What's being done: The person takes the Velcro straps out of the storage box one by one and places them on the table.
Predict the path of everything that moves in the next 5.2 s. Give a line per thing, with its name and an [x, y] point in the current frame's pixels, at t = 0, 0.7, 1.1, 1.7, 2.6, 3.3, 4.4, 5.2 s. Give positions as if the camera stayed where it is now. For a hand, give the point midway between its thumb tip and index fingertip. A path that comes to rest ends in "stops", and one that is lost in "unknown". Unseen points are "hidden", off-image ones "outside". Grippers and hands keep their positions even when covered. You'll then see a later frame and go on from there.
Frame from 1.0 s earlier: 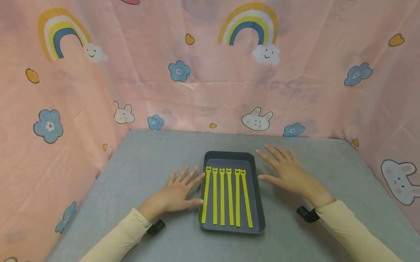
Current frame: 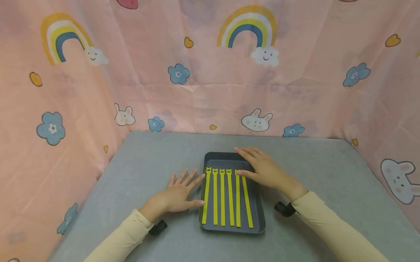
right hand: [242, 161] [227, 157] [224, 157] [219, 162] [216, 167] stops

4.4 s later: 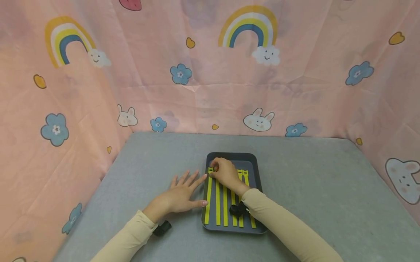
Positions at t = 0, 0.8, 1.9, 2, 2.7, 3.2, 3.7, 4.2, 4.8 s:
yellow Velcro strap: [209, 196] [209, 195] [210, 190] [210, 188] [210, 181] [212, 172] [219, 167] [238, 164] [263, 168]
right hand: [216, 170] [215, 169] [215, 161] [215, 160] [214, 154] [218, 148] [227, 141] [247, 138] [274, 141]

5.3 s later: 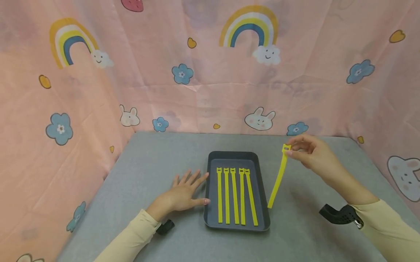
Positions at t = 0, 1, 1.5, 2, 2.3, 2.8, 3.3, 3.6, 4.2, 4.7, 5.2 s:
yellow Velcro strap: [280, 177] [279, 194] [274, 194] stops
right hand: [290, 149] [284, 164] [277, 164] [275, 165] [275, 165] [272, 167] [272, 168] [272, 168] [272, 165] [267, 157] [256, 156]

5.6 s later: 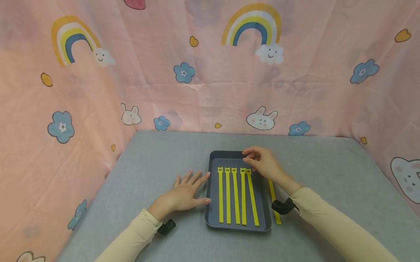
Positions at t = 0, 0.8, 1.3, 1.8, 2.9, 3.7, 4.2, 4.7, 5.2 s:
right hand: [249, 157] [233, 162] [228, 165] [226, 167] stops

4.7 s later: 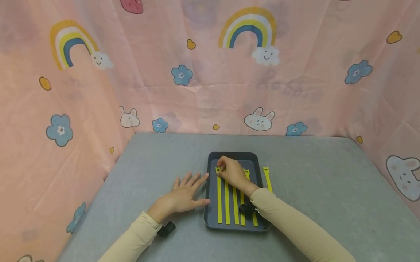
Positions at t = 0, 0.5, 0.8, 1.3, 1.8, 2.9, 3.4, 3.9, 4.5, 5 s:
yellow Velcro strap: [219, 195] [219, 195] [218, 194] [216, 192] [216, 191] [222, 175] [231, 167] [248, 162] [271, 163] [284, 175]
right hand: [223, 170] [222, 170] [222, 168] [221, 166] [221, 163] [229, 150] [240, 141] [259, 136] [282, 137] [290, 147]

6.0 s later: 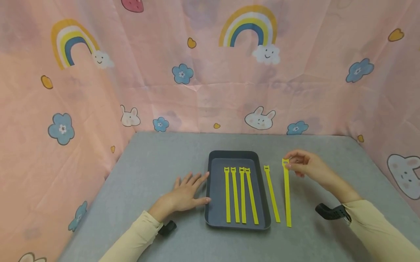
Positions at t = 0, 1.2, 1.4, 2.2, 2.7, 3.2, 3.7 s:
right hand: [289, 162] [280, 166] stops

